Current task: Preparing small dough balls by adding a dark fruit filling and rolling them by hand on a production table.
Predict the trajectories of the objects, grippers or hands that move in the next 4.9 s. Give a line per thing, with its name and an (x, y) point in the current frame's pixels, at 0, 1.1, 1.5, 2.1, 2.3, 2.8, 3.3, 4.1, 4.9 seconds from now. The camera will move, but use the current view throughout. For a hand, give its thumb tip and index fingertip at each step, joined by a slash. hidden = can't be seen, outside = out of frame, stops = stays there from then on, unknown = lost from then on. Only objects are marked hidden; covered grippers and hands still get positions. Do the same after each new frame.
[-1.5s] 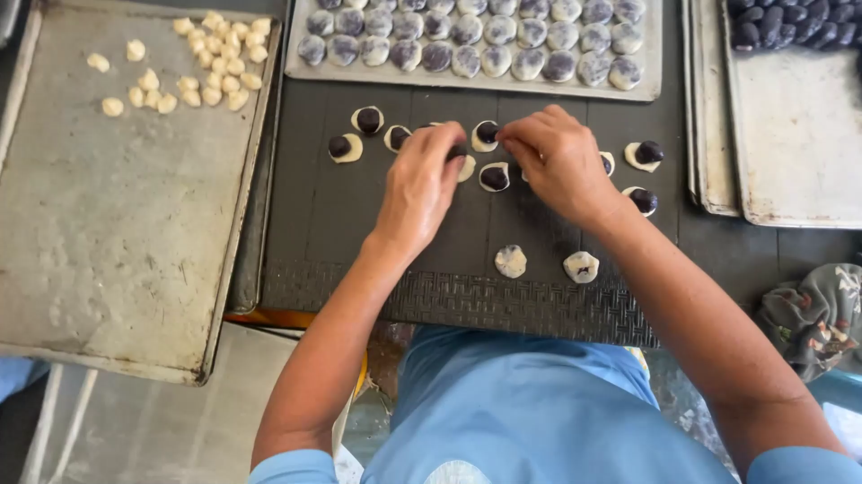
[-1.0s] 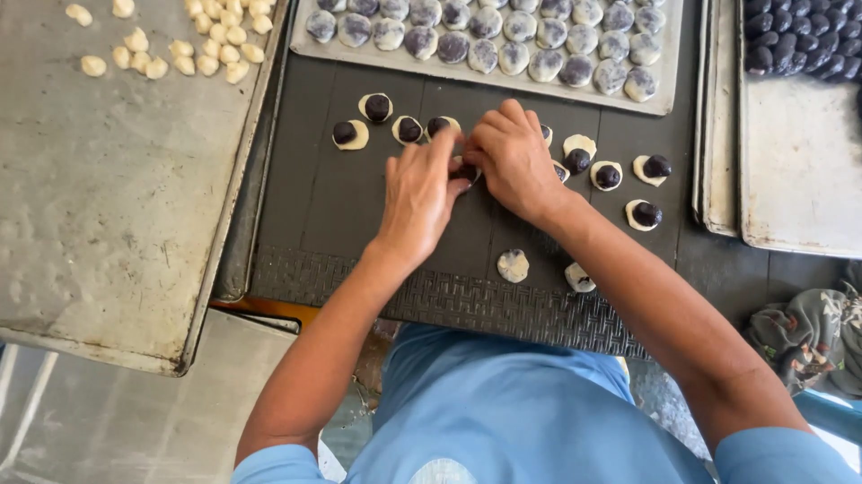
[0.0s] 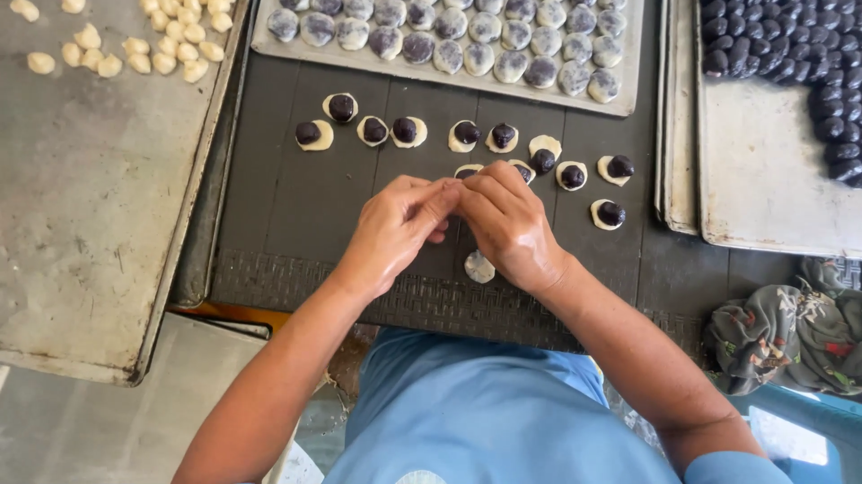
dough piece with dark filling: (467, 172) (467, 172) (467, 172) (480, 184) (468, 179) (478, 195) (485, 204) (496, 219) hidden
left hand: (457, 190)/(459, 184) (405, 235)/(405, 218) (330, 232)/(305, 189) (478, 199)/(471, 185) (474, 195)/(472, 156) (472, 203)/(481, 184) (502, 183)/(504, 178) (475, 216)/(488, 181) (417, 217)/(418, 169)
right hand: (450, 196)/(450, 191) (413, 229)/(426, 224) (337, 229)/(322, 144) (472, 175)/(481, 167) (471, 191)/(472, 190) (477, 200)/(485, 188) (501, 192)/(506, 183) (495, 231)/(509, 195) (423, 210)/(423, 117)

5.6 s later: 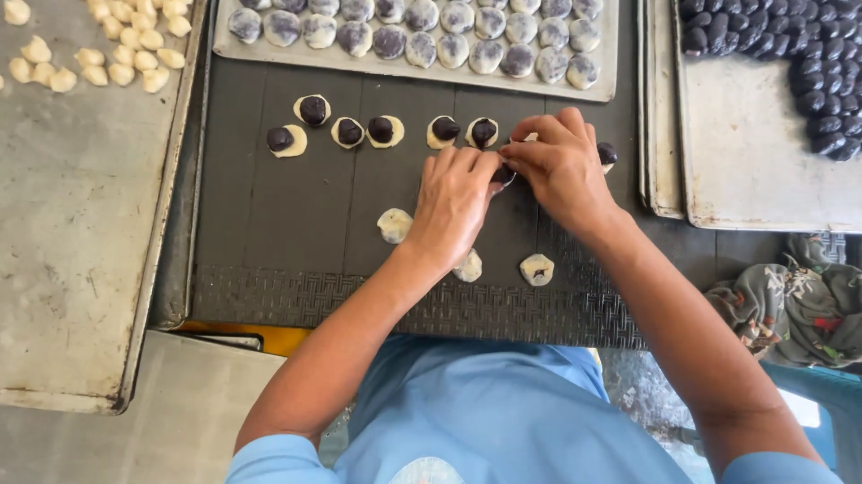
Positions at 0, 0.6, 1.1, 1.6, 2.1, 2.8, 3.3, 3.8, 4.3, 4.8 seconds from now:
dough piece with dark filling: hidden hidden hidden hidden hidden hidden (475, 223) (461, 184) hidden hidden
dough piece with dark filling: (502, 173) (506, 183) (513, 198) (521, 215) (517, 208) (515, 210) (515, 210) (514, 202) outside outside
left hand: (499, 189)/(496, 167) (490, 174)/(490, 179) (528, 176)/(522, 183) (528, 195)/(530, 198) (499, 205)/(520, 170) (484, 212)/(506, 178) (476, 208)/(467, 187) (464, 190)/(471, 164) outside outside
right hand: (508, 162)/(508, 156) (497, 197)/(501, 169) (506, 188)/(513, 171) (523, 216)/(535, 210) (522, 204)/(527, 197) (524, 167)/(517, 157) (495, 159)/(493, 108) (513, 212)/(514, 193) outside outside

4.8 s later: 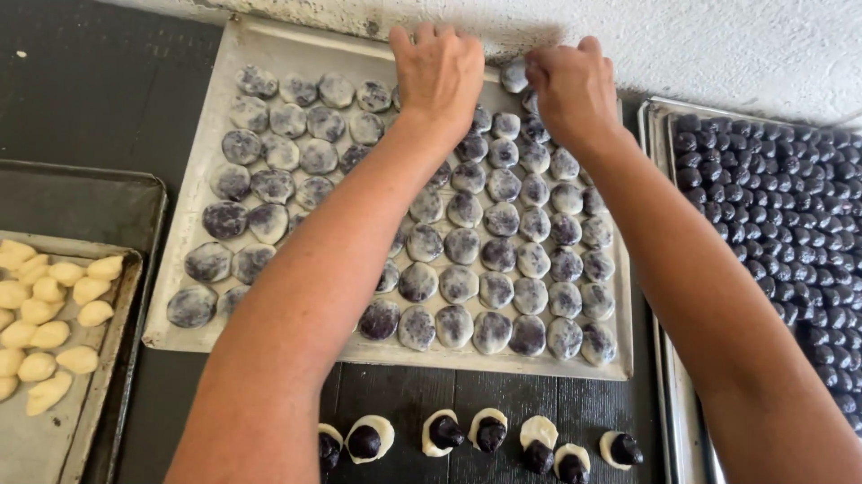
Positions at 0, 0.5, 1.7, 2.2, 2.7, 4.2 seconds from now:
dough piece with dark filling: (531, 100) (507, 77) hidden hidden hidden hidden
filled dough ball: outside outside outside outside outside (454, 73)
left hand: (463, 71)/(455, 74) (494, 65)/(491, 62) (488, 85)/(479, 93) (453, 56)/(461, 45) (402, 420)/(403, 427) (394, 65)/(413, 24)
right hand: (532, 63)/(528, 60) (518, 69)/(517, 64) (480, 129)/(516, 77) (450, 119)/(499, 60) (503, 356)/(499, 319) (453, 59)/(456, 57)

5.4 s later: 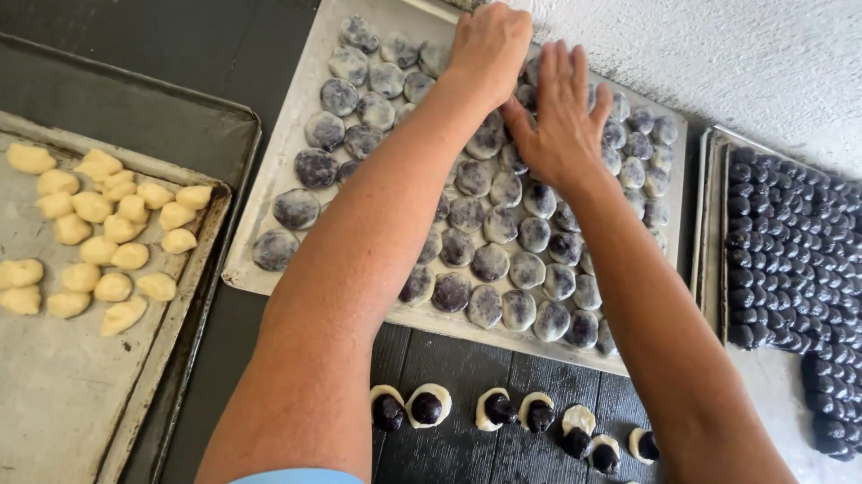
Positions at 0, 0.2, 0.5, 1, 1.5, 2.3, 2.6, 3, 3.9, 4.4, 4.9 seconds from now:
filled dough ball: outside outside outside outside outside (495, 155) (457, 36) (448, 48) hidden hidden hidden
dough piece with dark filling: (307, 409) (307, 409) (307, 409) (307, 409) (307, 409) (307, 409) (307, 409) (307, 409) (303, 420) (303, 411) outside
left hand: (512, 43)/(515, 43) (512, 38)/(515, 46) (528, 45)/(523, 49) (472, 21)/(490, 2) (532, 424)/(571, 416) outside/(264, 482) (279, 473)/(294, 448) (272, 473)/(287, 449) (301, 458)/(300, 442) (312, 429)/(288, 423) outside
right hand: (495, 99)/(542, 51) (494, 101)/(541, 51) (493, 107)/(542, 50) (472, 93)/(522, 39) (644, 436)/(650, 427) (511, 135)/(506, 125) (501, 15)/(493, 16) (483, 33)/(478, 38) (308, 384)/(303, 381) (308, 468)/(298, 449) outside

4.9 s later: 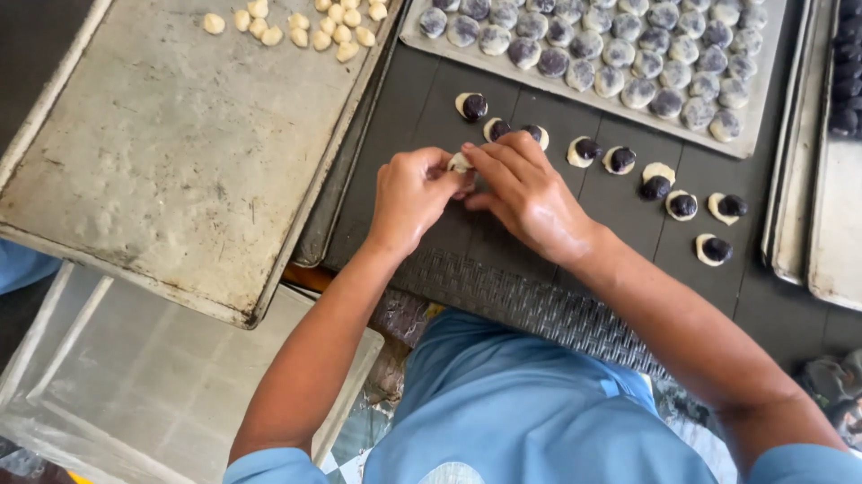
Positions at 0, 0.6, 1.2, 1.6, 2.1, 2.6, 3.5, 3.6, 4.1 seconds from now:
dough piece with dark filling: (459, 164) (561, 223) (555, 237) (551, 246) (546, 247) stops
dough piece with dark filling: (471, 106) (471, 106) (471, 106) (471, 106) (471, 106) (476, 106) (489, 135) (515, 149) (550, 199)
left hand: (469, 173)/(467, 168) (556, 210)/(555, 210) (549, 243)/(577, 204) (541, 256)/(551, 239) (467, 196)/(468, 157) (466, 116)/(472, 114) (508, 143)/(492, 156) (534, 154)/(530, 161) (550, 181)/(555, 186)
right hand: (462, 196)/(466, 152) (573, 241)/(581, 213) (554, 245)/(560, 246) (549, 249)/(558, 243) (487, 234)/(487, 158) (484, 93)/(478, 88) (494, 166)/(505, 125) (515, 164)/(529, 139) (563, 201)/(570, 190)

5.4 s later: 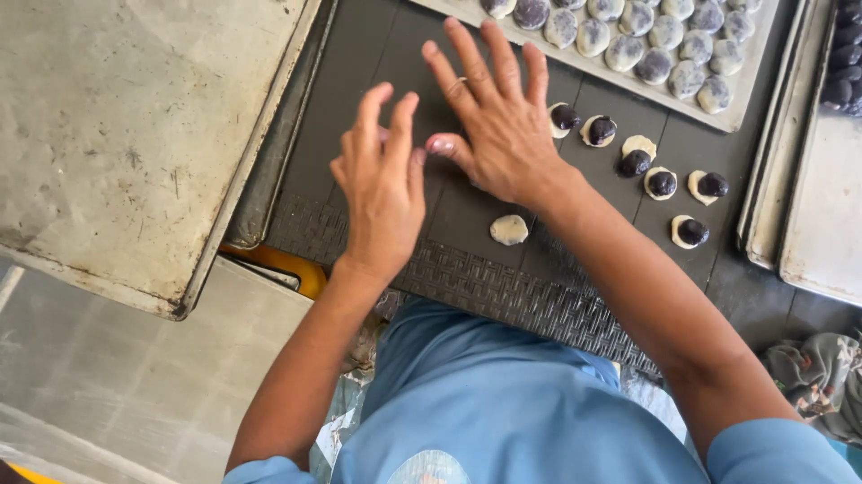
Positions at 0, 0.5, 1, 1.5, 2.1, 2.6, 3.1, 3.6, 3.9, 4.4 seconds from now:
dough piece with dark filling: hidden (490, 107) (469, 102) (452, 124) (457, 176) (427, 184) (422, 189) (424, 190) (424, 185) hidden
left hand: (418, 151)/(418, 101) (468, 112)/(466, 97) (465, 93)/(458, 90) (466, 120)/(459, 111) (453, 160)/(457, 155) (414, 182)/(406, 128) (417, 193)/(413, 176) (414, 207)/(400, 184) (412, 197)/(417, 188) (398, 208)/(381, 192)
right hand: (426, 151)/(431, 56) (479, 79)/(475, 78) (478, 119)/(474, 89) (448, 151)/(452, 109) (455, 178)/(462, 159) (412, 200)/(429, 181) (422, 203)/(437, 194) (436, 193)/(441, 181) (422, 197)/(430, 192) (350, 158)/(333, 84)

